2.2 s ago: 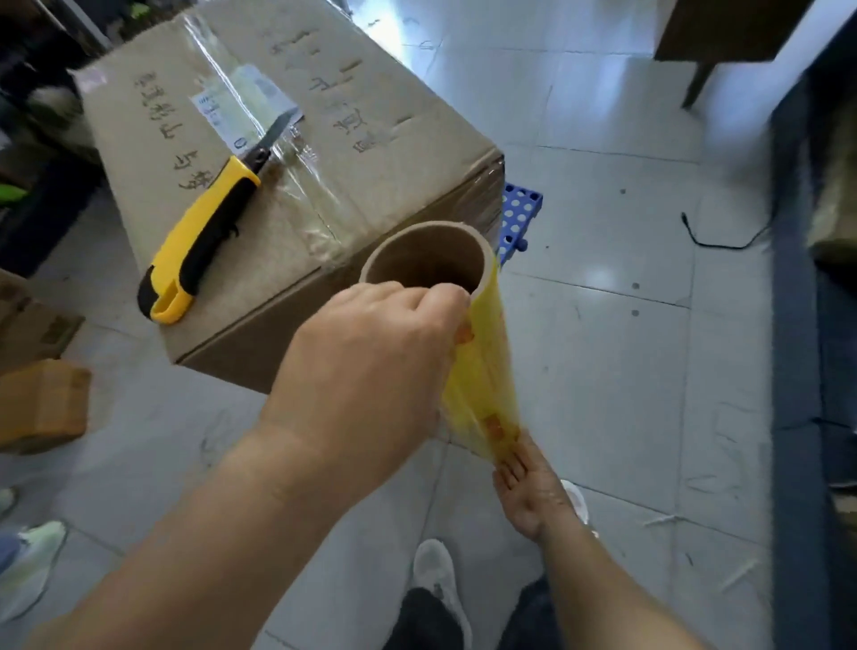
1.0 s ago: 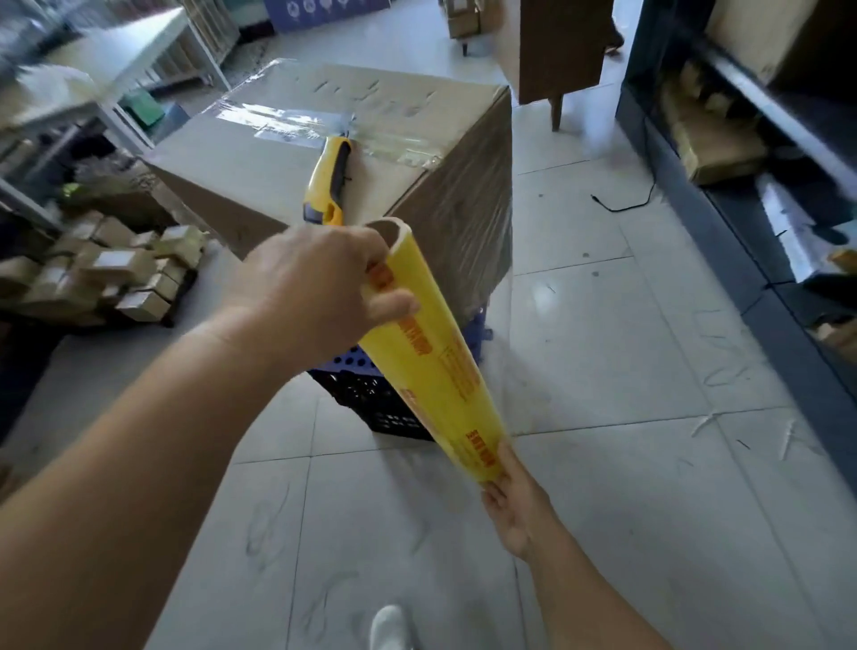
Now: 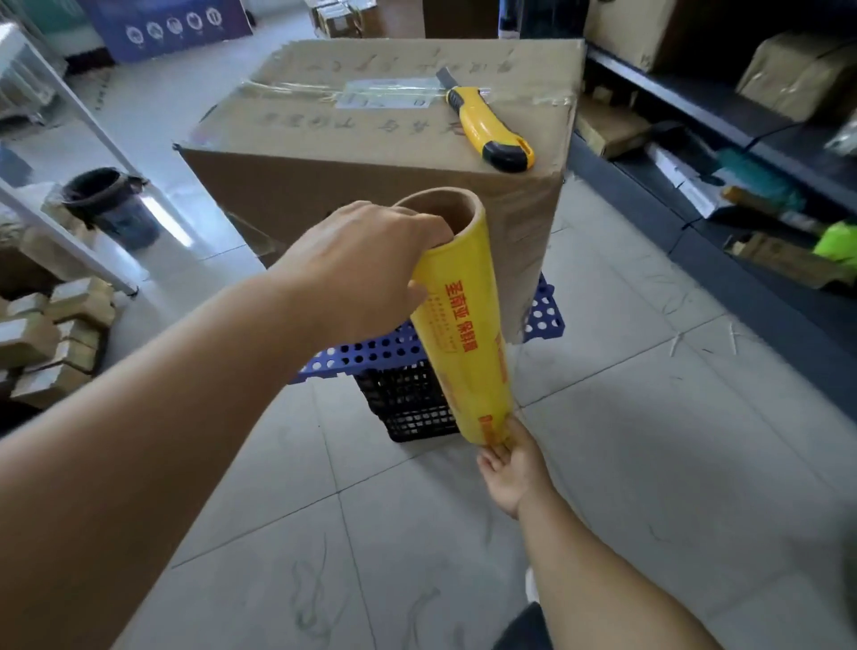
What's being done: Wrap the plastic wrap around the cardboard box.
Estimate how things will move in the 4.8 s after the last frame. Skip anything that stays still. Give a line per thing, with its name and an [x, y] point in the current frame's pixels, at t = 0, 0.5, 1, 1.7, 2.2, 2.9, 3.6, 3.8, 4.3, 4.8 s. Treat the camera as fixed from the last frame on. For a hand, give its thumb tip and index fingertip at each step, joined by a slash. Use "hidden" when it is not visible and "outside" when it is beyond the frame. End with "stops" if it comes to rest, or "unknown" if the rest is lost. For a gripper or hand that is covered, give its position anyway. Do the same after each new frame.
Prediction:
yellow roll of plastic wrap: [463, 324] [411, 324] [371, 314] [295, 290] [214, 278] [170, 251] [196, 199] [204, 190] [235, 185] [245, 159]
left hand: [423, 277]/[443, 257] [370, 263]/[328, 246] [311, 233]/[303, 218] [211, 206]/[228, 190] [119, 180]/[149, 154] [71, 165]/[99, 144] [112, 112]/[135, 104] [106, 107]/[127, 96] [163, 92]/[188, 89] [173, 67]/[201, 71]
right hand: [499, 418]/[493, 418] [469, 416]/[453, 410] [407, 427]/[400, 431] [307, 406]/[312, 406] [243, 403]/[243, 401] [192, 351]/[209, 355] [207, 287]/[223, 297] [217, 279]/[236, 289] [230, 259]/[243, 264] [239, 233]/[252, 235]

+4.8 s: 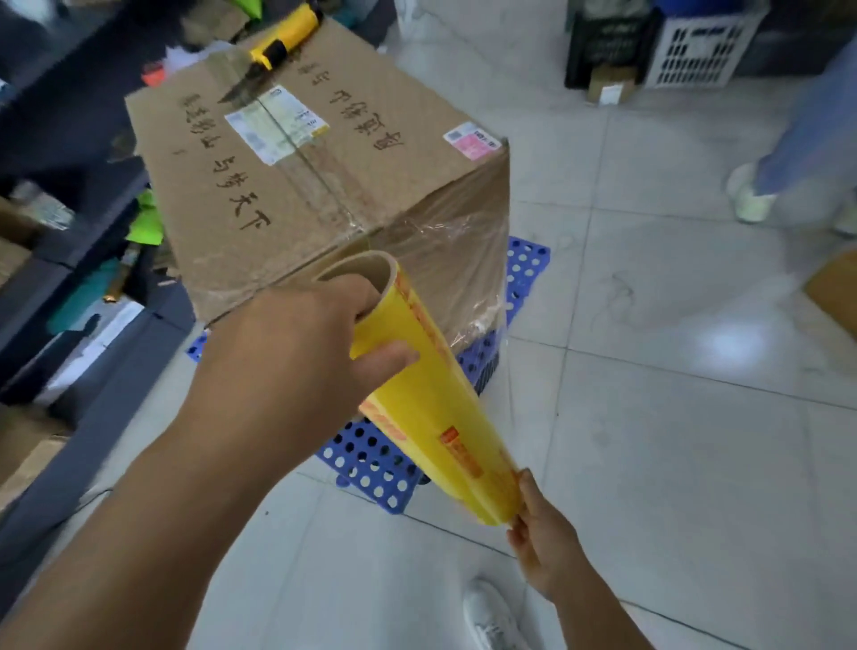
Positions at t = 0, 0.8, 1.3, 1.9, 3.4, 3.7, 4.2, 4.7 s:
yellow roll of plastic wrap: [428, 399] [299, 478] [229, 468] [162, 406] [155, 315] [147, 295] [111, 248] [132, 226]
left hand: [418, 342]/[381, 317] [178, 468]/[190, 395] [59, 456]/[72, 415] [1, 380]/outside [39, 239]/[65, 219] [25, 211]/[36, 192] outside/[7, 139] [22, 138]/[29, 127]
right hand: [516, 472]/[499, 481] [391, 587]/[391, 576] [304, 565]/[325, 556] [236, 502]/[253, 500] [152, 406]/[199, 429] [156, 374]/[188, 390] [136, 337]/[161, 343] [157, 290]/[177, 304]

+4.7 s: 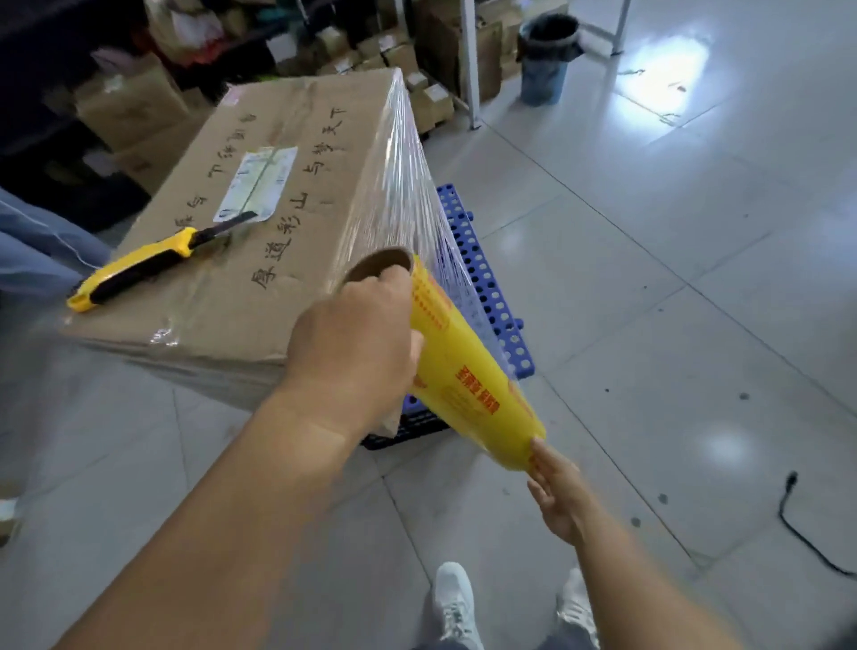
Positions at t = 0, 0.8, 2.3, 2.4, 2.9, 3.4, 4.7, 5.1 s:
yellow roll of plastic wrap: [455, 365] [406, 490] [239, 498] [243, 484] [199, 486] [124, 491] [102, 353] [123, 326]
left hand: [433, 317]/[406, 285] [403, 468]/[342, 460] [138, 479]/[132, 442] [131, 475]/[145, 430] [76, 466]/[97, 416] outside outside [22, 256]/[30, 255]
right hand: [527, 442]/[525, 442] [498, 521]/[490, 527] [331, 577]/[324, 573] [306, 580]/[316, 568] [256, 590]/[272, 583] [182, 574]/[203, 563] [150, 436]/[168, 432] [160, 393]/[173, 393]

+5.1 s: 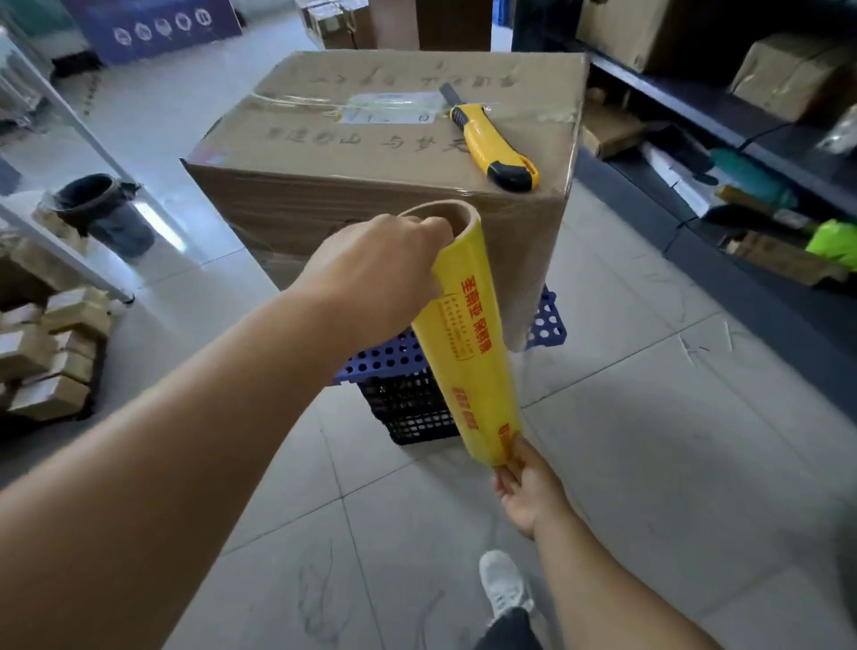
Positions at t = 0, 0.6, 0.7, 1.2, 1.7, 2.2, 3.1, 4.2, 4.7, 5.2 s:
yellow roll of plastic wrap: [469, 340] [414, 331] [409, 323] [387, 316] [351, 313] [296, 317] [177, 284] [217, 201] [242, 173] [255, 153]
left hand: [431, 272]/[436, 254] [378, 263]/[357, 243] [355, 254]/[364, 236] [329, 244]/[347, 218] [293, 228]/[318, 189] [222, 250]/[258, 206] [84, 206]/[107, 178] [149, 104]/[161, 93] [182, 84]/[202, 75] [198, 59]/[217, 54]
right hand: [506, 438]/[500, 440] [465, 423]/[448, 431] [451, 426]/[443, 430] [400, 427]/[406, 428] [367, 444]/[363, 441] [305, 425]/[324, 423] [202, 388]/[210, 389] [227, 287]/[242, 298] [243, 257]/[255, 267] [244, 234]/[259, 246]

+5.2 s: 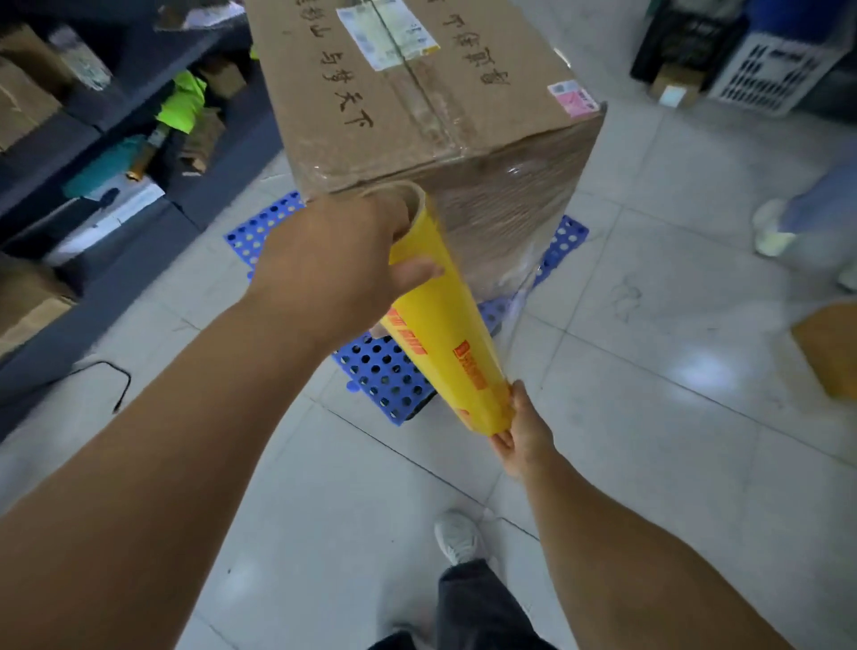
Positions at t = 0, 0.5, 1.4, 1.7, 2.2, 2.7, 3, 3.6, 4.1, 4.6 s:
yellow roll of plastic wrap: [442, 322] [395, 337] [331, 347] [279, 307] [245, 270] [232, 224] [220, 215] [227, 204] [206, 160] [212, 134]
left hand: [439, 256]/[408, 235] [311, 278]/[318, 243] [241, 275]/[222, 246] [184, 238]/[193, 196] [145, 205]/[155, 166] [134, 133]/[156, 103] [135, 113]/[161, 86] [160, 84]/[186, 67] [115, 43]/[146, 18] [141, 12]/outside
right hand: [510, 381]/[498, 391] [448, 434]/[452, 443] [397, 446]/[396, 449] [321, 422]/[319, 425] [273, 378]/[285, 384] [241, 335]/[258, 349] [227, 321]/[238, 337] [214, 320]/[225, 335] [199, 260]/[219, 277] [199, 234]/[216, 253]

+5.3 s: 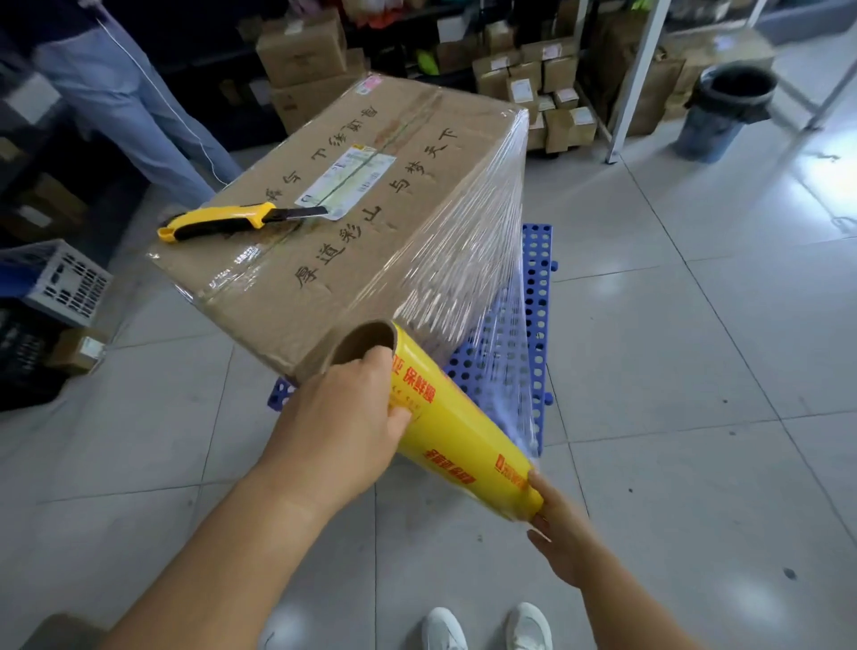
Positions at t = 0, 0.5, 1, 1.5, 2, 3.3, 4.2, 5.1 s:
yellow roll of plastic wrap: [442, 426] [429, 437] [426, 456] [348, 493] [290, 447] [231, 426] [158, 389] [155, 297]
left hand: [421, 391]/[389, 382] [399, 407]/[355, 389] [388, 462]/[339, 425] [308, 504]/[249, 475] [198, 450]/[180, 429] [92, 412]/[99, 369] [39, 352]/[70, 322] [72, 246]/[83, 221]
right hand: [527, 473]/[523, 482] [521, 483]/[516, 496] [500, 533]/[499, 534] [437, 530]/[430, 539] [366, 505]/[367, 509] [270, 501]/[282, 492] [189, 476]/[205, 472] [169, 369]/[195, 379]

